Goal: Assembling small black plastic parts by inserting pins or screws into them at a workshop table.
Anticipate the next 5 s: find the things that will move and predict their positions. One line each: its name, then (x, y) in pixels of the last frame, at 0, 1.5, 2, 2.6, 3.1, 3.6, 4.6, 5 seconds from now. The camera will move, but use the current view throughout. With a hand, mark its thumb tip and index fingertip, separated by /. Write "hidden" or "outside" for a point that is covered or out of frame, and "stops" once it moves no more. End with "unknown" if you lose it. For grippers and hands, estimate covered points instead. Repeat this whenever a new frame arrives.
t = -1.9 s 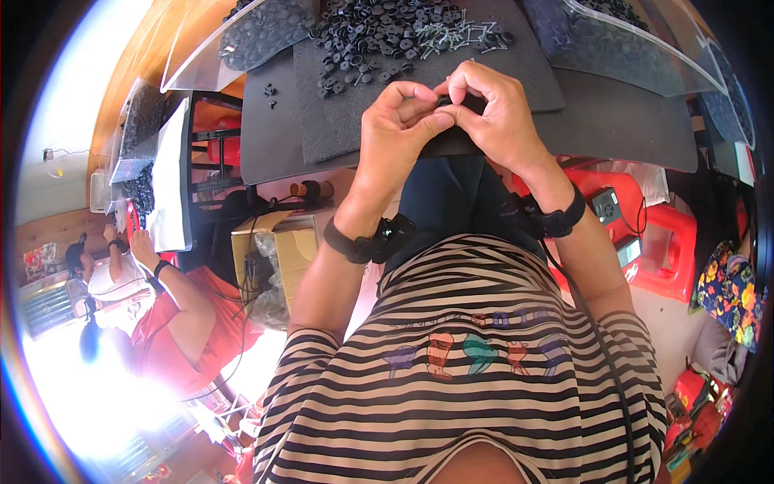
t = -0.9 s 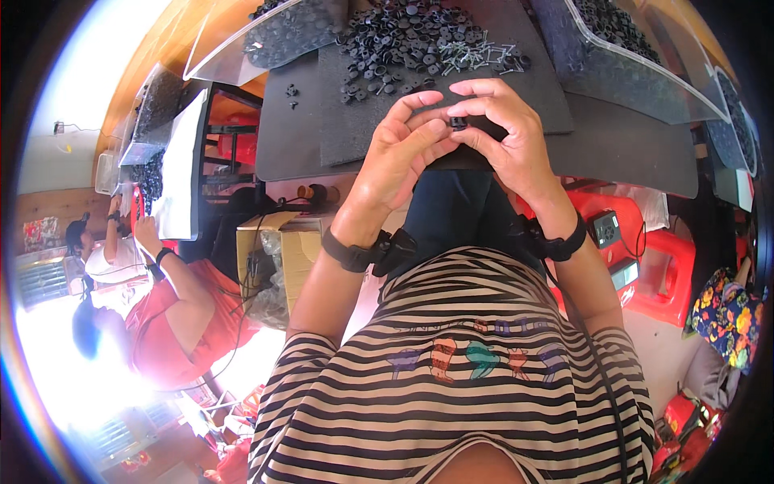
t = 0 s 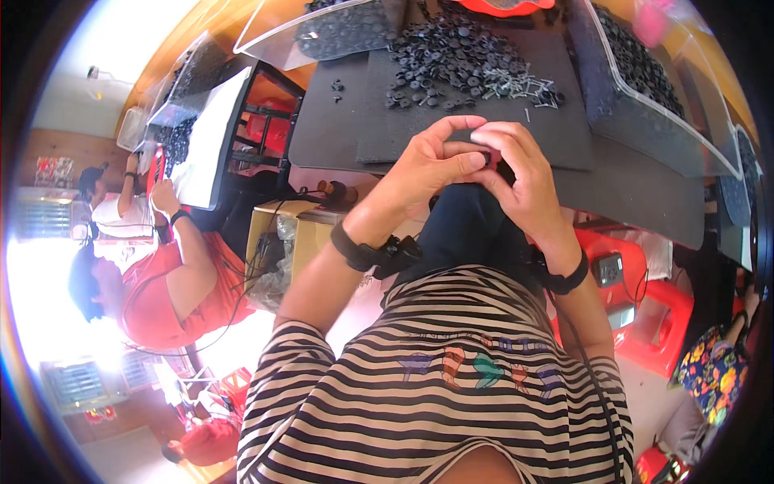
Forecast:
round black plastic cap: (486, 159) (498, 121) (481, 111) (481, 116) (481, 116) hidden hidden hidden
left hand: (477, 153)/(479, 122) (496, 130)/(502, 115) (483, 120)/(488, 106) (416, 107)/(416, 98) (417, 95)/(411, 93) (510, 123)/(508, 115) (495, 134)/(496, 122) (496, 134)/(495, 120)
right hand: (478, 170)/(483, 142) (504, 126)/(505, 110) (516, 116)/(521, 103) (518, 121)/(517, 105) (520, 121)/(524, 109) (516, 122)/(519, 123) (519, 126)/(519, 121) (512, 131)/(513, 127)

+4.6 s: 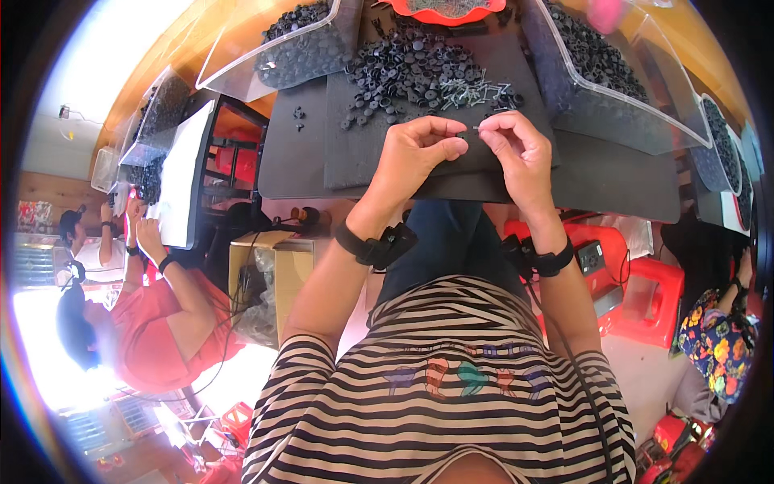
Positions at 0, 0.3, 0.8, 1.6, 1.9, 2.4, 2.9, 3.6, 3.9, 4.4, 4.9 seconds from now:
round black plastic cap: (462, 134) (460, 135) (463, 138) (465, 141) (466, 136) (427, 114) hidden hidden hidden hidden hidden
small black plastic stem with metal pin: (476, 129) (468, 136) (469, 138) (471, 136) (471, 135) (477, 131) (507, 115) (517, 119) (470, 122) (513, 128) (467, 119)
left hand: (459, 143)/(460, 131) (461, 143)/(458, 129) (457, 145)/(460, 130) (459, 147)/(462, 135) (456, 140)/(459, 131) (416, 121)/(417, 111) (427, 93)/(427, 82) (436, 123)/(434, 105) (423, 122)/(429, 105) (419, 131)/(424, 113) (418, 130)/(424, 109)
right hand: (482, 132)/(482, 127) (475, 138)/(476, 134) (475, 141)/(477, 136) (470, 143)/(475, 138) (464, 147)/(470, 127) (474, 138)/(476, 129) (506, 122)/(510, 110) (516, 123)/(520, 110) (466, 128)/(469, 114) (515, 134)/(516, 122) (463, 131)/(467, 115)

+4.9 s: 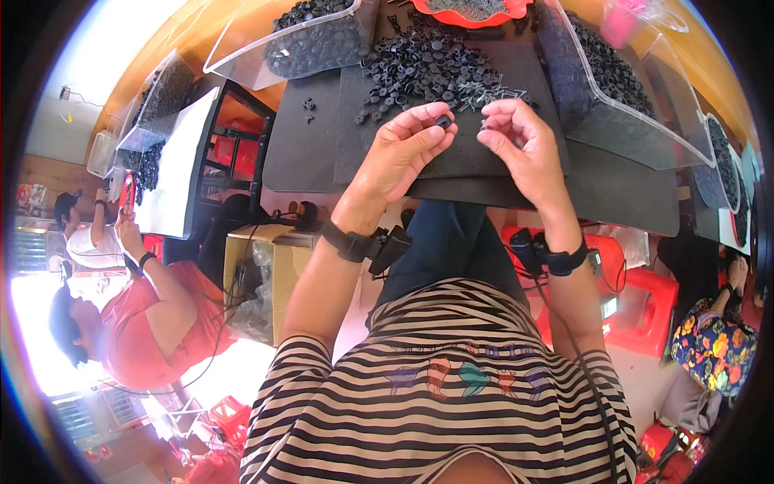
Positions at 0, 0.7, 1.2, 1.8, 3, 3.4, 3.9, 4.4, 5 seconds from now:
round black plastic cap: (443, 122) (446, 120) (438, 121) (447, 126) (454, 133) (455, 137) stops
small black plastic stem with metal pin: (485, 122) (514, 117) (488, 113) (471, 131) (464, 136) hidden hidden hidden hidden
left hand: (436, 130)/(442, 109) (439, 129)/(441, 112) (430, 129)/(434, 111) (436, 130)/(442, 115) (442, 141)/(450, 124) (444, 138)/(452, 126) (443, 138)/(452, 129) (444, 137)/(453, 128) (449, 141)/(457, 134)
right hand: (481, 134)/(485, 118) (512, 122)/(515, 114) (484, 120)/(486, 113) (469, 137)/(475, 125) (459, 143)/(468, 133) (460, 146)/(468, 142) stops

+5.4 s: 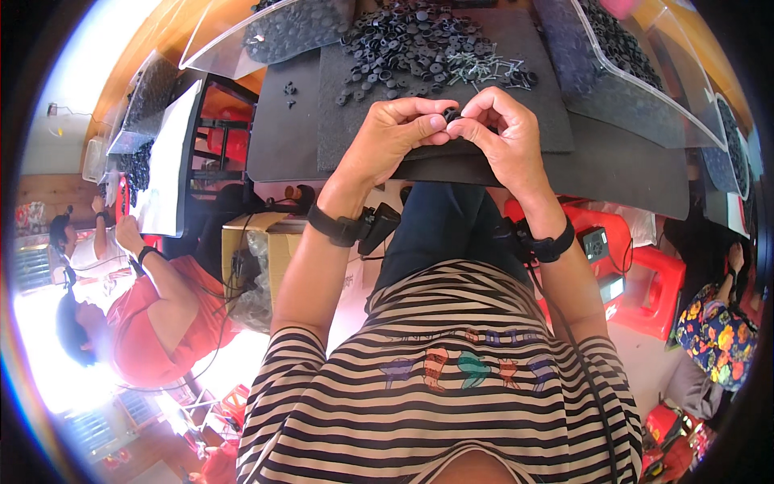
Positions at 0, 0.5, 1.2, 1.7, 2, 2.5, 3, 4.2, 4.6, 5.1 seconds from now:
round black plastic cap: (451, 115) (452, 117) (454, 118) (455, 114) (455, 114) (455, 113) (456, 112) (460, 122) stops
left hand: (438, 118)/(449, 105) (438, 116)/(451, 108) (442, 119)/(454, 109) (441, 116)/(453, 104) (442, 115)/(454, 105) (441, 113)/(453, 103) (441, 112)/(454, 101) (450, 120)/(460, 115) (455, 129)/(462, 120) (454, 130)/(461, 121)
right hand: (450, 125)/(463, 122) (449, 125)/(465, 121) (460, 127)/(466, 117) (468, 125)/(473, 110) (468, 123)/(473, 110) (469, 121)/(469, 109) (467, 120)/(469, 107) (466, 130)/(470, 122) (468, 141)/(468, 128) (471, 135)/(471, 124)

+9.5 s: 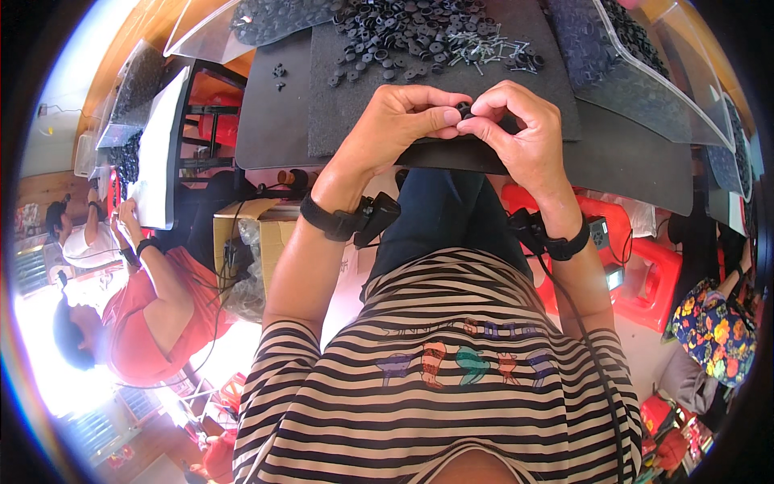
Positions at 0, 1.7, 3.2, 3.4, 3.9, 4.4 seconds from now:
right hand: (464, 123)/(477, 111) (454, 119)/(463, 91) (462, 121)/(476, 115) stops

